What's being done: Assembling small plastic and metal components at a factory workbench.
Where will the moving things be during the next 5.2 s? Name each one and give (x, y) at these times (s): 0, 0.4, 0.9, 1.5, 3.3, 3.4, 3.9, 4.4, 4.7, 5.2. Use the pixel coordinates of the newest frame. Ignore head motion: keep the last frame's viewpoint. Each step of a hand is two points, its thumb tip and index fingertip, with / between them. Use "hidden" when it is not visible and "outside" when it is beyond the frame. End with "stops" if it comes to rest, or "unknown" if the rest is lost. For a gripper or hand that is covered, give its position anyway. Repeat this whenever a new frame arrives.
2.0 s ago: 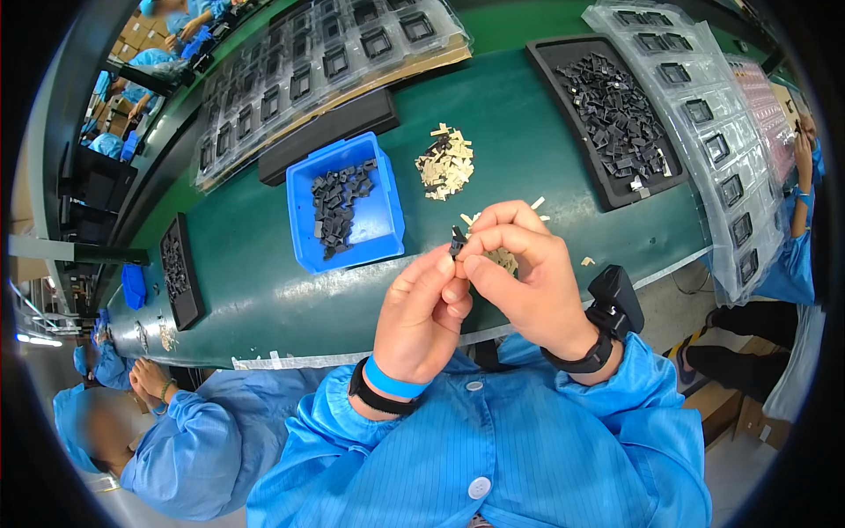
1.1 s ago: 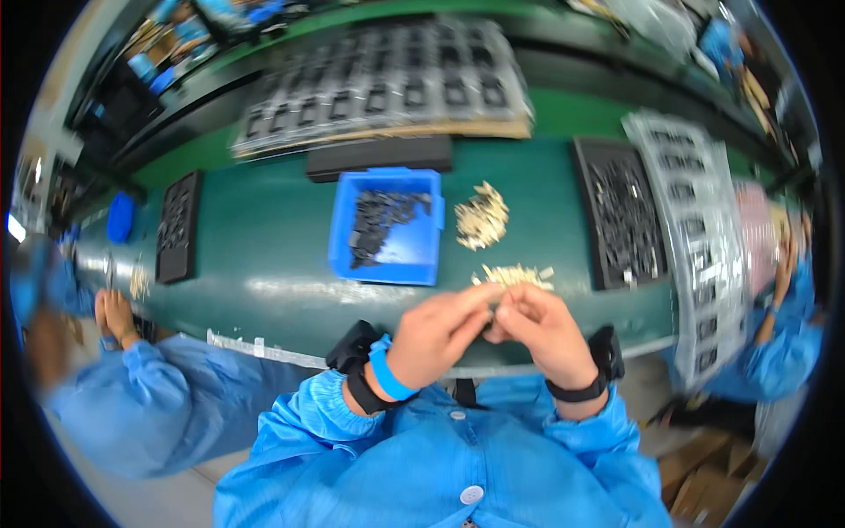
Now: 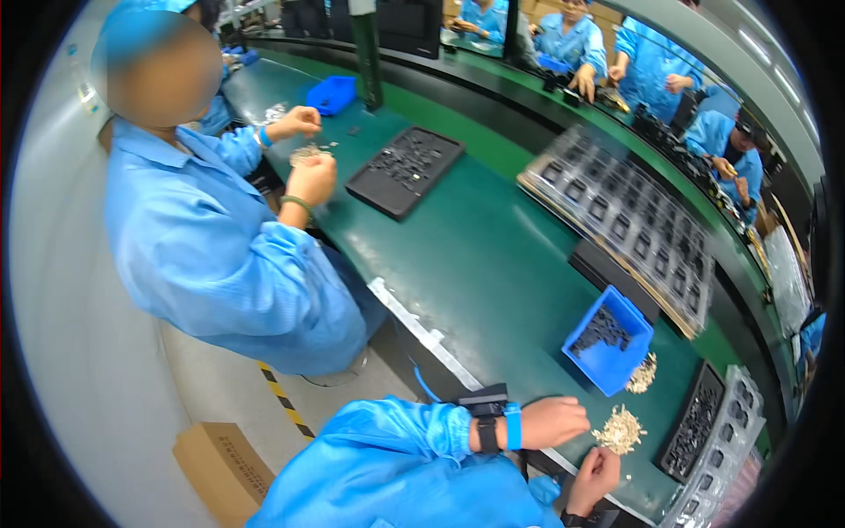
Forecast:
small black adhesive strip: hidden hidden hidden hidden hidden hidden hidden (657, 387) (641, 406) (637, 413)
left hand: (578, 435)/(583, 429) (578, 435)/(582, 430) (570, 432)/(578, 428) (568, 426)/(575, 423) (574, 420)/(579, 416) (573, 378)/(582, 369) (559, 357)/(572, 320) (580, 355)/(587, 318) (632, 414)/(632, 409) (628, 420)/(627, 418)
right hand: (597, 456)/(598, 457) (597, 448)/(601, 449) (590, 450)/(591, 452) (653, 457)/(653, 442) (649, 400)/(657, 394) (660, 402)/(663, 399) (650, 397)/(654, 393) (657, 393)/(659, 388) (648, 414)/(660, 386) (643, 422)/(646, 419)

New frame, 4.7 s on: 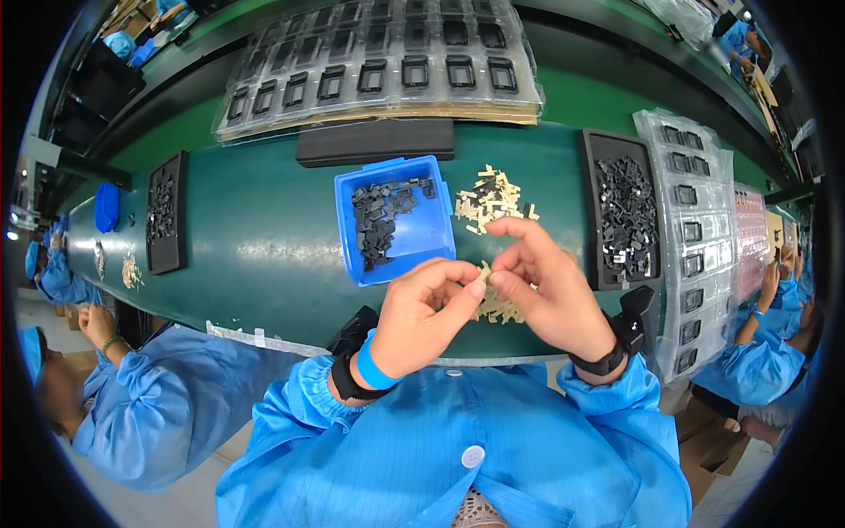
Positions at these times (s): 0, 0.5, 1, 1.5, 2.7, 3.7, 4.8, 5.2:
small black adhesive strip: (483, 273) (480, 288) (492, 293) (493, 300) (509, 310) (502, 307) (572, 250) (550, 255)
left hand: (474, 291)/(477, 280) (475, 300)/(474, 296) (481, 306)/(481, 299) (481, 309)/(481, 305) (501, 324)/(502, 311) (499, 320)/(491, 309) (481, 298)/(478, 291) (412, 213)/(409, 205)
right hand: (503, 278)/(496, 233) (494, 298)/(498, 291) (508, 302)/(513, 296) (519, 295)/(523, 293) (512, 314)/(521, 304) (508, 315)/(514, 307) (567, 263)/(576, 259) (548, 268)/(557, 264)

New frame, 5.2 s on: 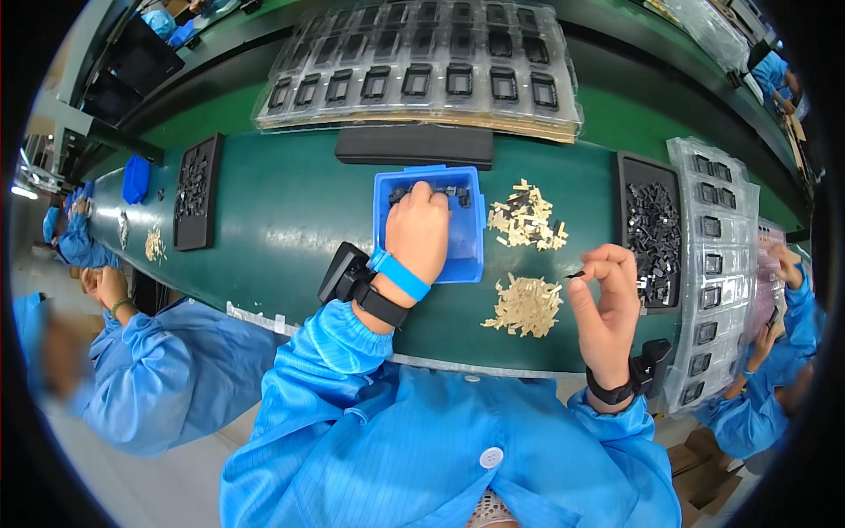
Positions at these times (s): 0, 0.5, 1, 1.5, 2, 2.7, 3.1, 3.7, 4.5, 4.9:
small black adhesive strip: (576, 275) (548, 246) (550, 259) (543, 249) (553, 255) (533, 295) (531, 292) stops
small black plastic part: hidden (508, 265) (519, 280) (498, 268) (521, 287) (520, 292) (519, 293) (518, 293) (522, 287) (525, 290)
left hand: (446, 219)/(444, 211) (491, 269)/(501, 272) (499, 285)/(514, 279) (486, 273)/(498, 273) (498, 286)/(511, 282) (507, 301)/(512, 292) (506, 301)/(510, 292) (505, 305)/(509, 294) (501, 294)/(508, 286) (502, 294)/(510, 289)
right hand: (573, 287)/(581, 285) (528, 291)/(546, 252) (528, 297)/(561, 265) (533, 300)/(554, 262) (532, 300)/(554, 255) (537, 307)/(549, 303) (534, 306)/(546, 302) (531, 307)/(546, 302) (540, 304)/(535, 289) (536, 306)/(527, 305)

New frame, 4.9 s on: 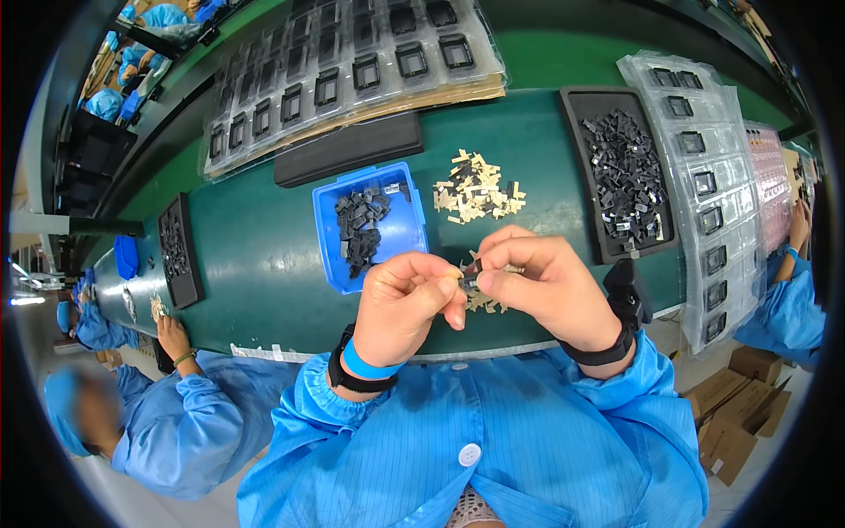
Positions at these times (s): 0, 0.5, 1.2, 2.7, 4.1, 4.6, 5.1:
small black adhesive strip: (475, 267) (463, 267) (452, 241) hidden hidden hidden hidden
small black plastic part: (470, 272) (459, 271) (449, 245) hidden hidden hidden hidden
small black adhesive strip: hidden hidden hidden hidden (468, 271) (464, 279) (462, 290)
left hand: (446, 281)/(453, 274) (432, 268)/(441, 273) (421, 257)/(435, 253) (492, 304)/(493, 294) (458, 281)/(461, 280) (456, 291)/(457, 280) (455, 305)/(456, 295)
right hand: (484, 286)/(477, 287) (477, 276)/(463, 282) (471, 273)/(467, 257) (534, 200)/(531, 180) (475, 286)/(482, 274) (475, 286)/(475, 276) (476, 304)/(478, 295)

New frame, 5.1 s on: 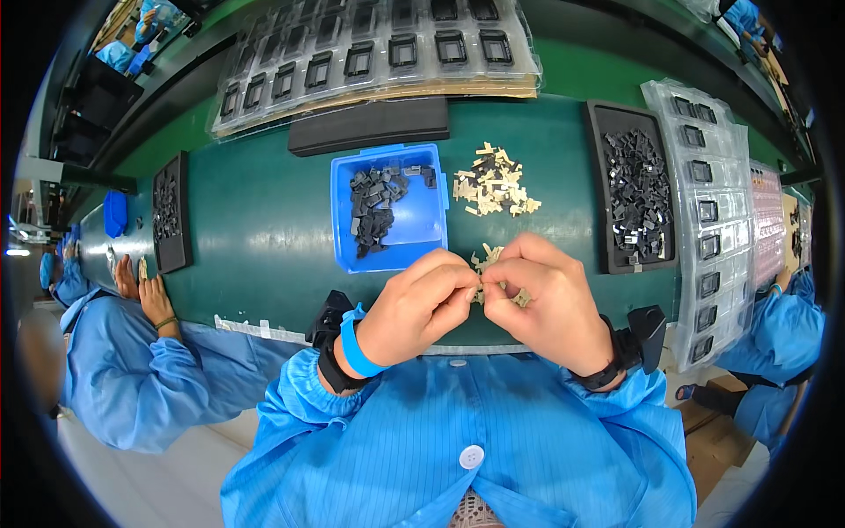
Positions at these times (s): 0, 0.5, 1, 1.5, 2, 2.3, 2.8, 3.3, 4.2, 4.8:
small black adhesive strip: (479, 280) (458, 281) (447, 304) (444, 309) (466, 315) (466, 324) (463, 315) (467, 316) (523, 253) (542, 228)
left hand: (469, 295)/(473, 284) (446, 292)/(448, 292) (437, 315)/(438, 311) (429, 303)/(436, 326) (448, 318)/(454, 328) (459, 334)/(451, 322) (454, 323)/(446, 313) (459, 327)/(452, 317) (475, 302)/(472, 294) (403, 208)/(402, 205)
right hand: (493, 296)/(495, 287) (491, 294)/(495, 281) (468, 305)/(475, 307) (488, 302)/(483, 291) (469, 320)/(464, 316) (462, 327)/(466, 322) (457, 317)/(464, 310) (459, 321)/(467, 309) (521, 265)/(529, 258) (540, 244)/(547, 241)

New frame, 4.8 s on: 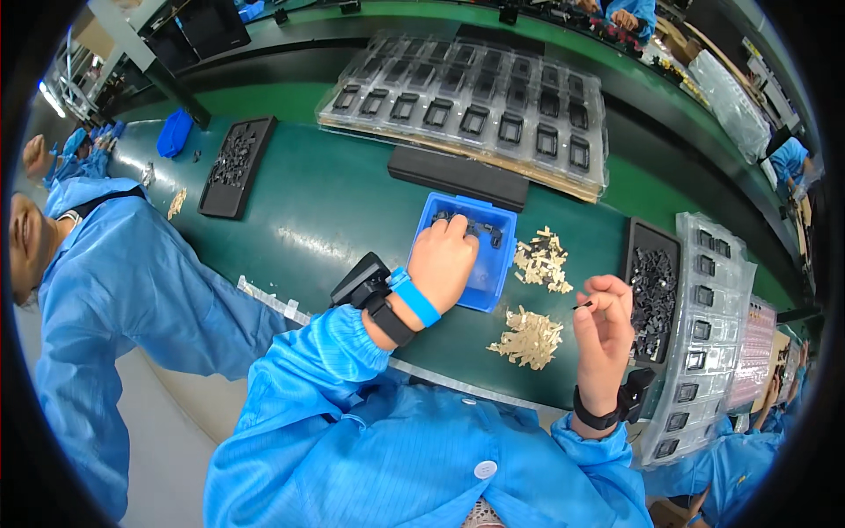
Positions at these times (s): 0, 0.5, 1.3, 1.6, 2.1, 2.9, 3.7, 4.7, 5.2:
small black adhesive strip: (582, 305) (483, 288) (368, 272) (358, 248) (378, 265) (405, 297) (411, 297) (399, 301) (386, 301)
small black plastic part: hidden (413, 261) (348, 286) (359, 295) (360, 280) (381, 304) (398, 301) (391, 308) (382, 305)
left hand: (469, 257)/(470, 254) (405, 260)/(411, 255) (340, 293)/(356, 287) (347, 289)/(357, 293) (348, 285)/(355, 280) (366, 299)/(372, 296) (383, 307)/(388, 300) (383, 311)/(384, 304) (375, 307)/(376, 299)
right hand: (577, 317)/(583, 315) (484, 316)/(489, 295) (350, 302)/(365, 276) (366, 302)/(370, 254) (369, 298)/(379, 262) (401, 307)/(404, 299) (412, 309)/(422, 306) (401, 310)/(413, 306) (389, 305)/(407, 302)

